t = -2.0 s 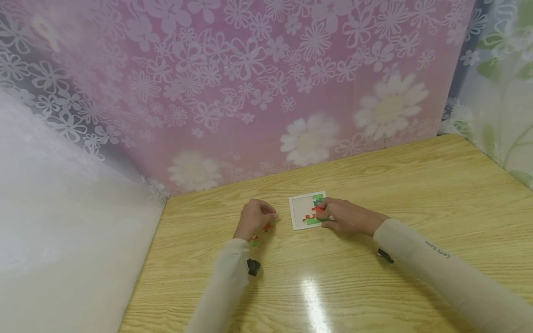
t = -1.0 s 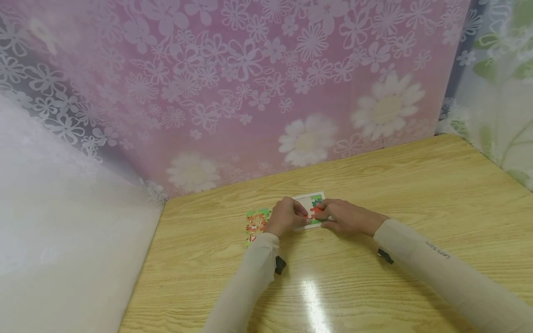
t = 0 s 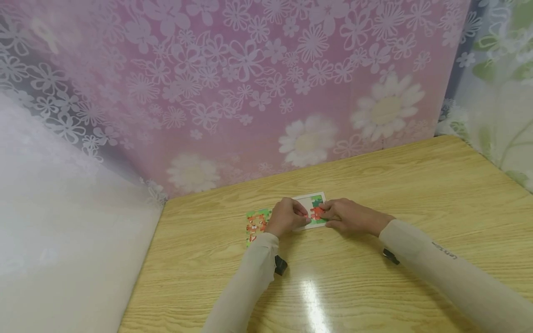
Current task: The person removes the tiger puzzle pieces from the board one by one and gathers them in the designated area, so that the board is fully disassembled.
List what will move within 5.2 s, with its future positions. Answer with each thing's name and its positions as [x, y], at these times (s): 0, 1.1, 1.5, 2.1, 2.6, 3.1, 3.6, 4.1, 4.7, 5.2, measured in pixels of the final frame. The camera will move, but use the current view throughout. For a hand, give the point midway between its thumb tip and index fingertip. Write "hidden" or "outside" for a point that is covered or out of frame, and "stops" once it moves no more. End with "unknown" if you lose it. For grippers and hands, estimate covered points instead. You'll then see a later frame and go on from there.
red and green puzzle edge piece: [312, 220] [308, 220] [293, 220] [271, 231] [268, 238] stops
left hand: [314, 218] [309, 215] [293, 217] [272, 227] [269, 234] [270, 236] [271, 236] [276, 228] [309, 209] [319, 204]

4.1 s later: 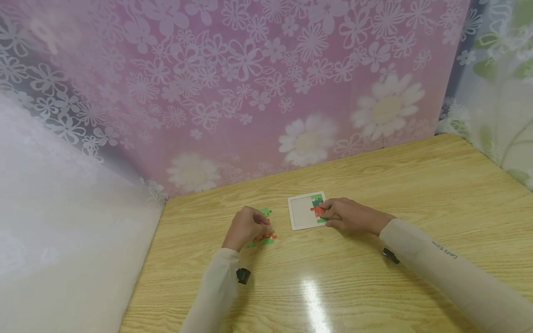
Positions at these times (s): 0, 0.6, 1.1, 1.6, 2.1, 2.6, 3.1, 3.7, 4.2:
green and blue puzzle corner piece: [316, 200] [316, 200] [316, 200] [318, 198] [318, 197] [316, 196] [297, 198] [278, 206] [277, 209]
left hand: [277, 227] [309, 208] [319, 204] [320, 203] [321, 202] [318, 199] [299, 201] [281, 208] [280, 211]

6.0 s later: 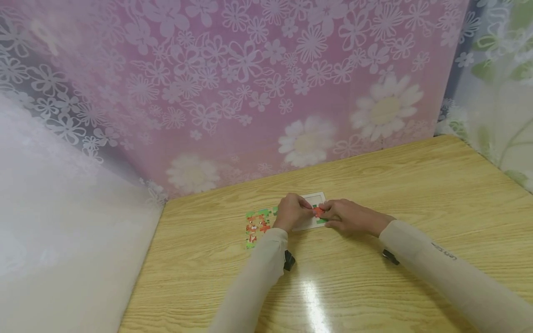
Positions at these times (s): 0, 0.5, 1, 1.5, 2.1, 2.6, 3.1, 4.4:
mostly red puzzle edge piece: [317, 210] [318, 211] [318, 210] [318, 210] [301, 212] [281, 219] [277, 221] hidden
left hand: [319, 212] [319, 211] [319, 211] [317, 210] [300, 213] [280, 218] [278, 220] [310, 217]
right hand: [328, 222] [331, 223] [333, 223] [332, 221] [335, 225] [341, 228] [341, 228] [336, 226]

